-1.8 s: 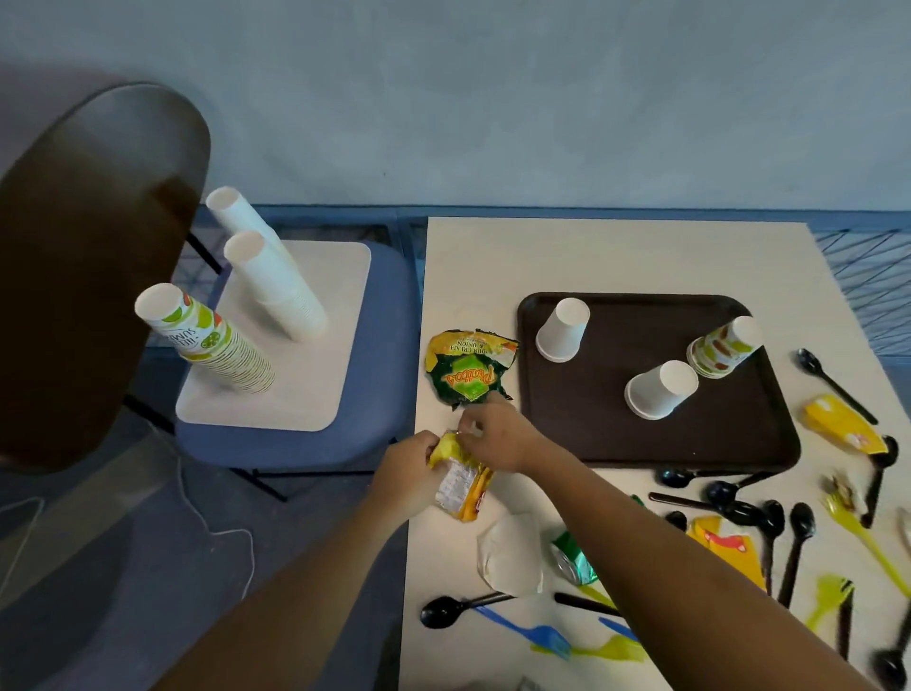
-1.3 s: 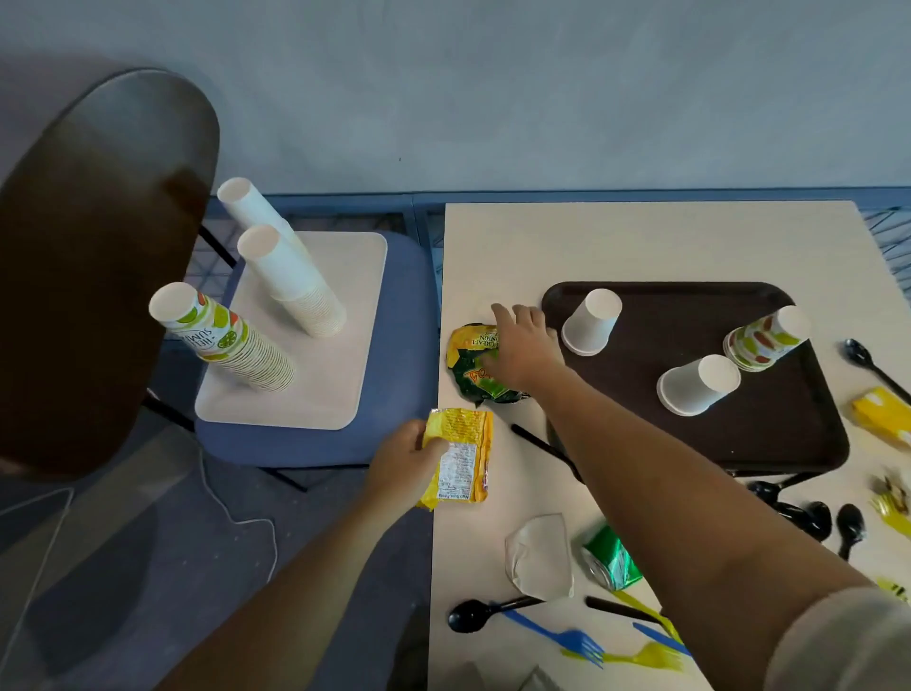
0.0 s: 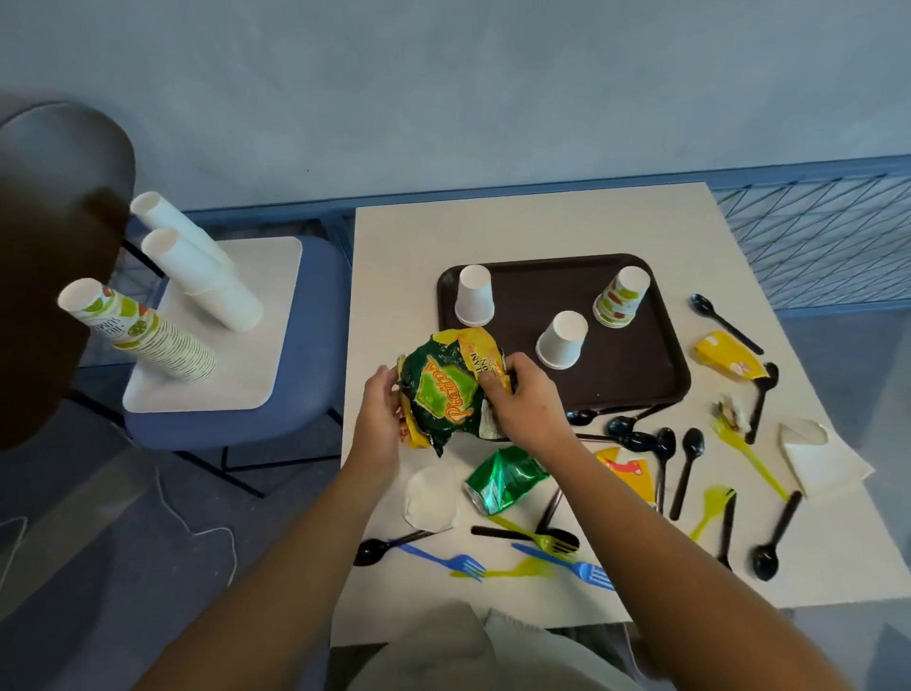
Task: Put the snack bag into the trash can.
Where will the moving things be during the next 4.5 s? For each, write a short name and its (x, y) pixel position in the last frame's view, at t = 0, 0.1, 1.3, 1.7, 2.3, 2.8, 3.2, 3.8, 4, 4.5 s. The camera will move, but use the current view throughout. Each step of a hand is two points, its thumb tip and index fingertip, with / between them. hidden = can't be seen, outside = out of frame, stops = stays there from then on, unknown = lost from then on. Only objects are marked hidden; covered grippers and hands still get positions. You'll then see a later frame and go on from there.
green and yellow chip bag: (450, 386) (465, 396) (481, 428) (495, 431) (517, 549) outside outside (752, 690) (720, 655) (686, 627)
crushed green can: (503, 480) (503, 480) (514, 471) (569, 442) (629, 527) (772, 644) outside (771, 662) (736, 641) (695, 634)
left hand: (390, 369)/(425, 370) (421, 366)/(449, 375) (461, 437)/(445, 408) (469, 439)/(458, 408) (480, 536)/(476, 507) (622, 686)/(637, 649) outside (746, 675)/(712, 641) (710, 650)/(696, 609) (705, 653)/(668, 597)
right hand: (485, 371)/(497, 382) (501, 383)/(516, 393) (546, 468)/(537, 438) (588, 458)/(591, 433) (673, 547)/(663, 521) (857, 685)/(825, 662) outside (806, 690)/(814, 664) (759, 664)/(764, 638) (713, 653)/(716, 620)

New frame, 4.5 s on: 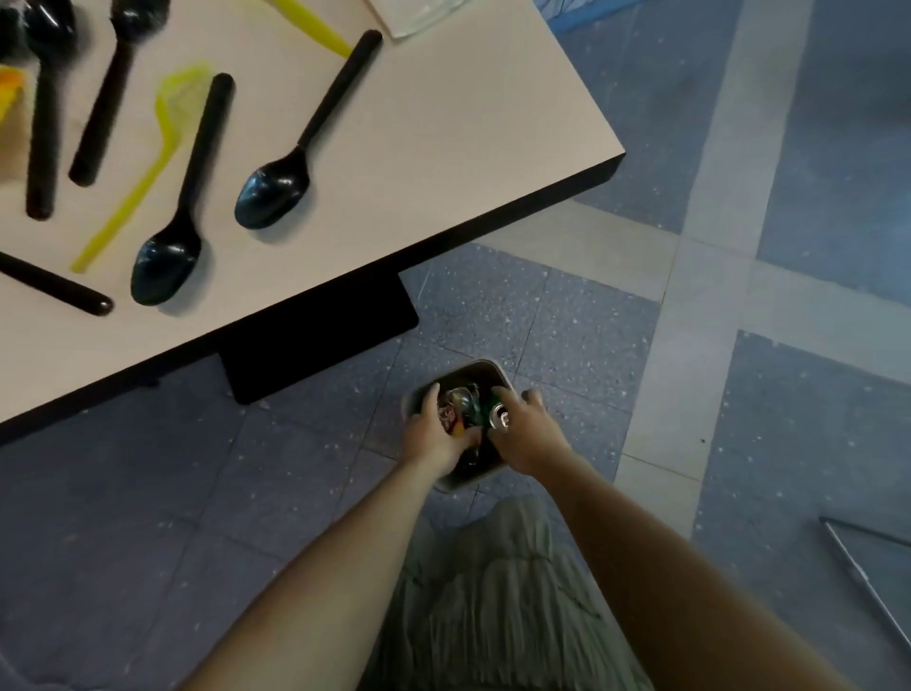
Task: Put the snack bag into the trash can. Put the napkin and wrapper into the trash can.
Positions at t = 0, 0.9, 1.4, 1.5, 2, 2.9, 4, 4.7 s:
green and yellow chip bag: (458, 410) (436, 489) (436, 489) (436, 489) hidden hidden hidden hidden
folded white napkin: (416, 13) (416, 13) (416, 13) (416, 13) (416, 13) outside outside outside
left hand: (481, 432)/(438, 384) (383, 443)/(338, 340) unknown
right hand: (493, 428)/(500, 387) (463, 417)/(456, 354) unknown

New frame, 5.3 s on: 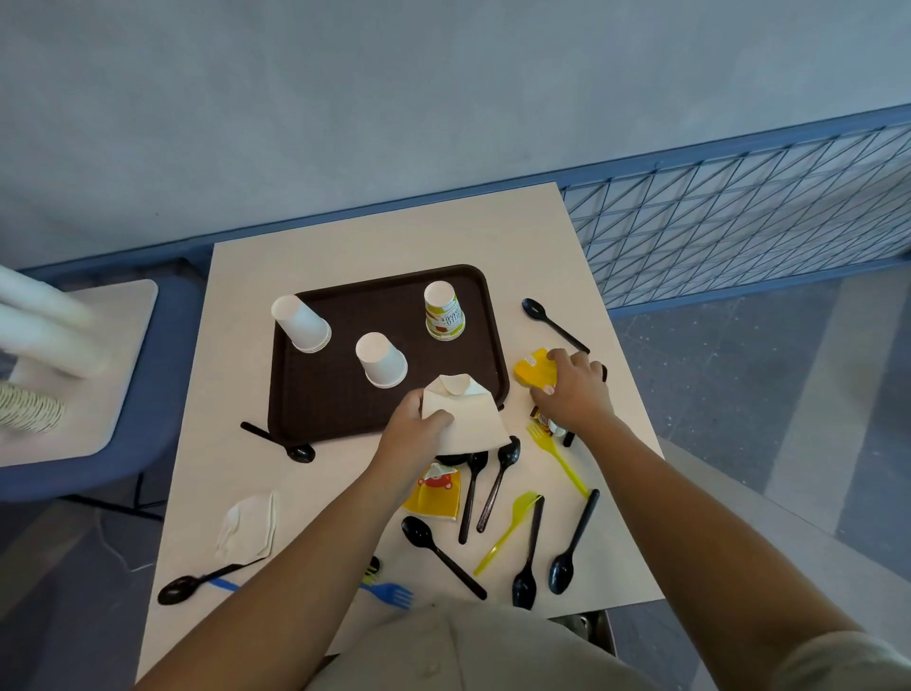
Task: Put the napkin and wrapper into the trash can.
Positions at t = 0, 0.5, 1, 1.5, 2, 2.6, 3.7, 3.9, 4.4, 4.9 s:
folded white napkin: (464, 415) (462, 411) (464, 403) (489, 380) (496, 396) (488, 395) (493, 428) (492, 438) (467, 558) outside
flat yellow paper wrapper: (537, 370) (526, 371) (479, 368) (455, 390) (457, 392) (451, 396) (456, 427) (453, 435) (422, 532) outside
black plastic spoon: (583, 401) (583, 401) (583, 401) (583, 401) (582, 395) (568, 305) (555, 373) (584, 357) (591, 444) outside
black plastic spoon: (554, 323) (554, 323) (554, 323) (554, 323) (554, 323) (546, 317) (550, 369) (581, 350) (600, 443) outside
small crumpled candy wrapper: (547, 422) (547, 422) (547, 422) (547, 422) (547, 422) (547, 422) (564, 392) (568, 386) (562, 489) outside
left hand: (447, 414)/(443, 394) (442, 411)/(441, 387) (447, 394)/(454, 381) (462, 378)/(464, 381) (463, 368)/(452, 367) (455, 372)/(443, 366) (463, 405)/(445, 396) (462, 414)/(443, 399) (426, 523)/(414, 509) outside
right hand: (537, 388)/(552, 359) (553, 371)/(552, 366) (503, 396)/(493, 366) (489, 426)/(478, 385) (578, 401)/(589, 406) (570, 329)/(574, 325) (552, 392)/(560, 409) (578, 379)/(574, 390) (575, 475)/(556, 476) outside

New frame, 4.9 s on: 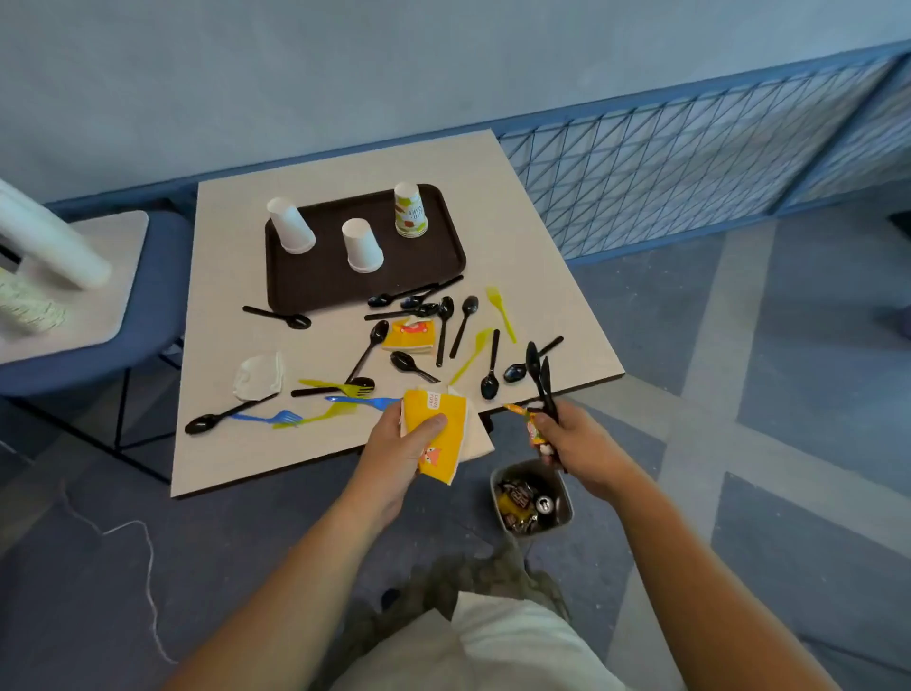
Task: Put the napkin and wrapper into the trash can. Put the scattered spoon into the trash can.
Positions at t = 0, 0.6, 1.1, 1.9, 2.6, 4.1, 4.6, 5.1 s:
folded white napkin: (475, 436) (591, 511) (557, 519) hidden hidden hidden hidden hidden
flat yellow paper wrapper: (436, 433) (562, 508) (547, 495) (534, 478) hidden hidden hidden hidden
black plastic spoon: (537, 378) (619, 485) hidden hidden hidden hidden hidden hidden
black plastic spoon: (548, 388) (651, 486) hidden hidden hidden hidden hidden hidden
small crumpled candy wrapper: (537, 432) (619, 522) (582, 527) hidden hidden hidden hidden hidden
black plastic spoon: (530, 362) (530, 362) (530, 362) (530, 362) (530, 362) (530, 304) (458, 280) (511, 282)
black plastic spoon: (491, 366) (491, 366) (491, 366) (491, 366) (491, 366) (500, 329) (437, 279) (397, 268)
left hand: (442, 416)/(432, 403) (567, 501)/(537, 481) (548, 494)/(537, 476) (539, 486)/(515, 463) (517, 400)/(499, 375) (419, 300)/(426, 286) (429, 270)/(451, 290) (401, 258)/(416, 267)
right hand: (537, 414)/(529, 424) (624, 519)/(621, 532) (578, 519)/(577, 526) (558, 487)/(554, 474) (561, 389)/(545, 363) (509, 321)/(509, 326) (433, 287)/(434, 280) (494, 300)/(510, 300)

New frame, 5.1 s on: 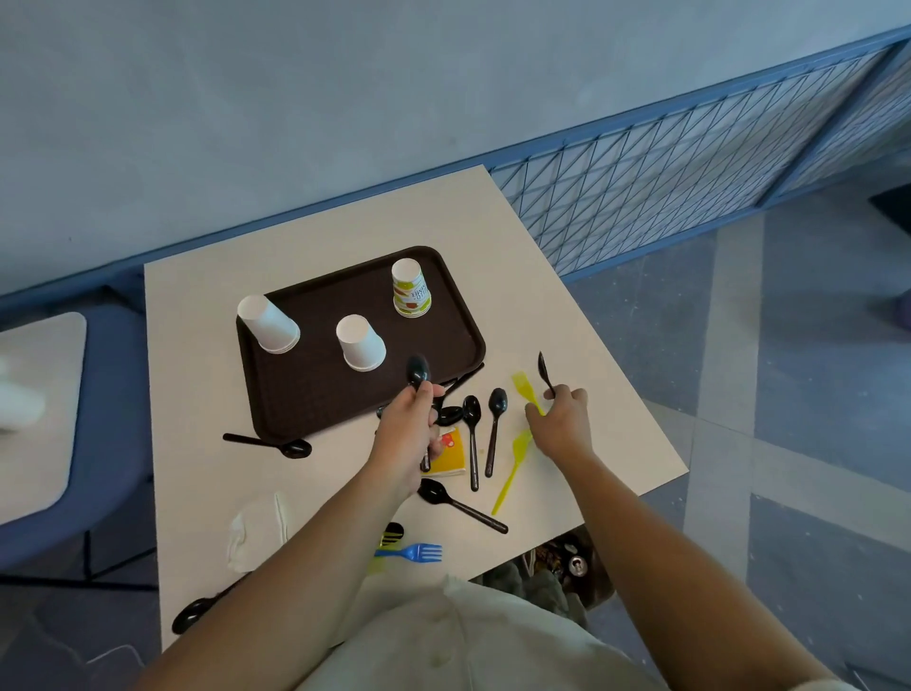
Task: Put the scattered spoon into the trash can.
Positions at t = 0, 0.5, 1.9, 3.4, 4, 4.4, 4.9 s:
black plastic spoon: (547, 376) (557, 378) (548, 436) (740, 582) hidden hidden hidden
black plastic spoon: (420, 399) (451, 406) (458, 427) (662, 608) (604, 589) hidden hidden
yellow plastic fork: (528, 395) (556, 389) (544, 423) (709, 573) (625, 585) (587, 578) hidden
yellow plastic fork: (512, 470) (512, 470) (535, 448) (751, 583) (640, 587) (597, 580) hidden
black plastic spoon: (473, 440) (473, 440) (453, 420) (661, 591) (605, 583) hidden hidden
left hand: (424, 387)/(443, 395) (458, 423)/(449, 443) (454, 443)/(466, 461) (669, 615)/(687, 622) (596, 601)/(612, 619) (588, 586)/(579, 603) (628, 591)/(601, 574)
right hand: (531, 405)/(548, 398) (564, 404)/(562, 413) (550, 459)/(560, 466) (765, 631)/(746, 625) (654, 614)/(651, 617) (603, 590)/(607, 582) (634, 591)/(626, 566)

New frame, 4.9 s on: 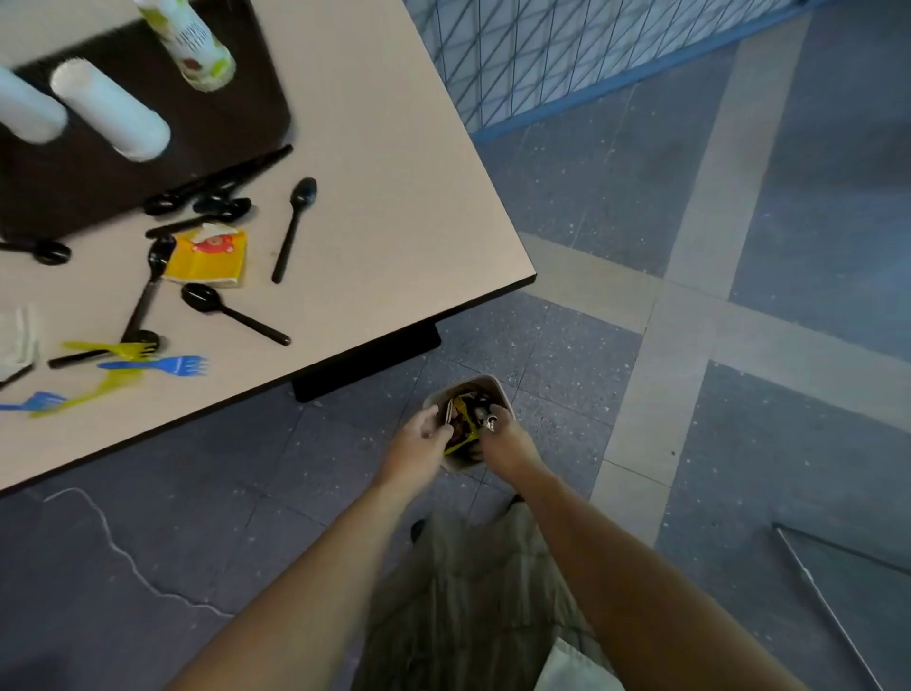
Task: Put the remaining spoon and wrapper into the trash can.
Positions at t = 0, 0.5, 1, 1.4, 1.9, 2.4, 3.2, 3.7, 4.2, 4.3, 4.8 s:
black plastic spoon: (293, 227) (293, 227) (293, 227) (294, 206) (292, 213) (248, 208) (78, 206) (79, 228) (61, 229) (60, 230) (41, 233)
black plastic spoon: (149, 284) (149, 284) (149, 284) (149, 284) (149, 284) (142, 268) (39, 184) (29, 202) (9, 205) (9, 204) outside
black plastic spoon: (233, 313) (233, 313) (233, 313) (233, 313) (233, 313) (233, 313) (226, 308) (222, 305) (150, 232) (159, 231) (193, 237)
yellow paper wrapper with red print: (208, 255) (208, 255) (208, 255) (208, 255) (208, 255) (208, 255) (208, 255) (208, 255) (208, 255) (208, 255) (206, 279)
left hand: (455, 419)/(441, 406) (344, 373)/(328, 338) (92, 295)/(93, 264) outside (106, 263)/(110, 252) (132, 288)/(127, 286) (47, 181)/(77, 198) (30, 198)/(65, 220) (11, 203)/(46, 227) (10, 204)/(43, 228) outside/(22, 230)
right hand: (486, 427)/(491, 405) (419, 355)/(413, 331) (263, 252)/(247, 222) (258, 245)/(274, 231) (270, 236)/(277, 221) (222, 214)/(228, 203) (36, 203)/(38, 193) (228, 308)/(244, 297) (153, 239)/(162, 239) (153, 247)/(175, 222) (184, 297)/(214, 241)

